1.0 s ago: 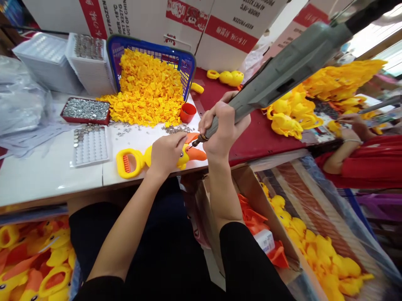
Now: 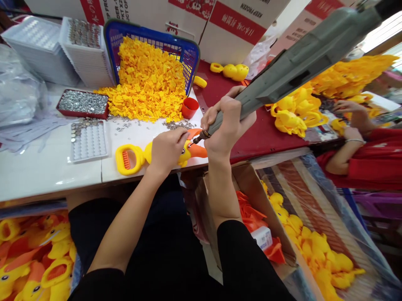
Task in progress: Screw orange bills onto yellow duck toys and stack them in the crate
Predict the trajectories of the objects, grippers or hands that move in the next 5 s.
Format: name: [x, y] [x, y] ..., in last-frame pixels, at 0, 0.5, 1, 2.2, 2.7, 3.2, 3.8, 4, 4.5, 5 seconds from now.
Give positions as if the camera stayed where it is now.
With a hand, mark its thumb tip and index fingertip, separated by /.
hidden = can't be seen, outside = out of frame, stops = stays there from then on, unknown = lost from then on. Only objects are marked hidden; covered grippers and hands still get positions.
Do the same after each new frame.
grey electric screwdriver: [283, 74] [267, 67] [303, 73] [302, 69] [292, 72] [258, 59] [232, 67] [228, 67] [285, 75] [344, 107]
yellow duck toy with orange bill: [152, 152] [152, 152] [152, 153] [151, 155] [151, 153] [151, 153] [151, 157] [152, 158] [171, 152] [157, 155]
left hand: [186, 133]/[187, 136] [185, 131]/[186, 136] [185, 133]/[187, 136] [191, 139]/[189, 135] [192, 149]/[190, 122] [190, 148]/[190, 116] [189, 147]/[188, 127] [188, 147]/[187, 125] [177, 162]/[170, 132] [160, 165]/[180, 149]
right hand: [224, 86]/[221, 103] [203, 97]/[214, 109] [252, 76]/[240, 88] [246, 76]/[235, 90] [236, 79]/[234, 90] [204, 84]/[211, 96] [186, 100]/[189, 95] [186, 102]/[189, 97] [241, 81]/[235, 86] [291, 105]/[277, 107]

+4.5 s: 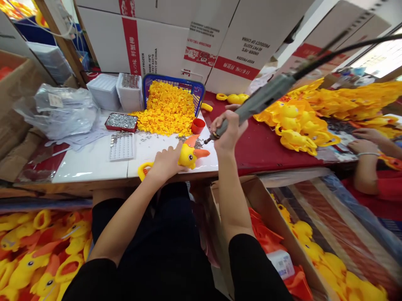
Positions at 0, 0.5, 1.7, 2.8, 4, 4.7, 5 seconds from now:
grey electric screwdriver: [256, 102] [290, 119] [272, 107] [298, 123] [287, 128] [255, 97] [248, 93]
yellow duck toy with orange bill: [182, 156] [171, 157] [172, 148] [172, 148] [172, 148] [168, 151] [167, 150]
left hand: [186, 167]/[181, 143] [172, 168]/[189, 155] [147, 146]/[148, 147] [198, 173]/[197, 171] [200, 171]/[206, 160] [195, 155]/[185, 134] [194, 155]/[185, 137]
right hand: [229, 105]/[227, 109] [259, 118]/[254, 120] [241, 116]/[246, 115] [261, 129]/[247, 125] [253, 133]/[242, 129] [224, 105]/[220, 105] [217, 106]/[214, 106]

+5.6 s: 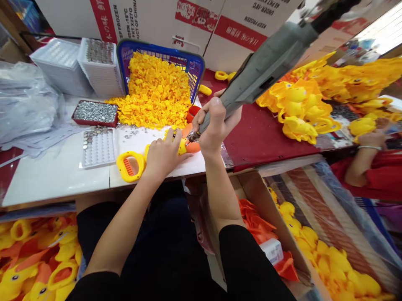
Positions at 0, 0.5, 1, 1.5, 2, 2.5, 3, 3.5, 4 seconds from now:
grey electric screwdriver: [259, 74] [240, 74] [297, 98] [328, 107] [317, 108] [373, 126] hidden hidden [355, 157]
left hand: [190, 153]/[178, 131] [189, 151]/[178, 131] [161, 140]/[162, 136] [125, 135]/[129, 137] [128, 135]/[134, 134] [171, 169]/[173, 160] [189, 183]/[186, 180] [191, 186]/[193, 184] [189, 184]/[195, 170]
right hand: [211, 96]/[210, 96] [203, 101]/[202, 98] [251, 108]/[241, 105] [267, 125]/[247, 115] [261, 122]/[242, 114] [309, 137]/[251, 124] [313, 173]/[273, 142] [327, 182]/[285, 149] [295, 163]/[265, 140]

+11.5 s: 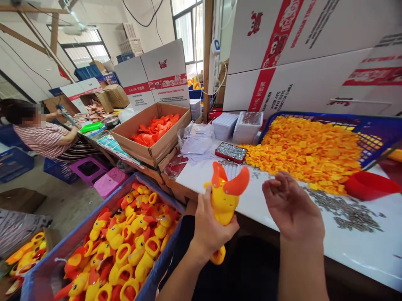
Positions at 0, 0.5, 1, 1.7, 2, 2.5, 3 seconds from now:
yellow duck toy with orange bill: [223, 209] [258, 213] [258, 218] [255, 215] [257, 217] [258, 216] [255, 225]
thin white sticker strip: [262, 160] [320, 205] [306, 216] [277, 210] hidden hidden hidden
left hand: [231, 218]/[209, 185] [262, 220]/[250, 193] [260, 223]/[250, 195] [257, 223]/[241, 193] [257, 222]/[242, 194] [267, 228]/[243, 194] [263, 232]/[238, 193]
right hand: [283, 181]/[281, 177] [296, 203]/[288, 208] [279, 209]/[274, 211] [271, 210]/[266, 210] [272, 211]/[266, 206] [269, 208]/[267, 212] [280, 210]/[269, 211]

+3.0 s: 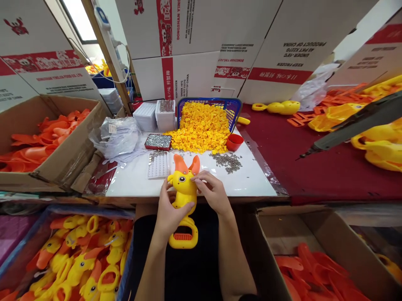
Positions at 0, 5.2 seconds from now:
right hand: [194, 178]/[190, 181] [312, 126]/[278, 130]

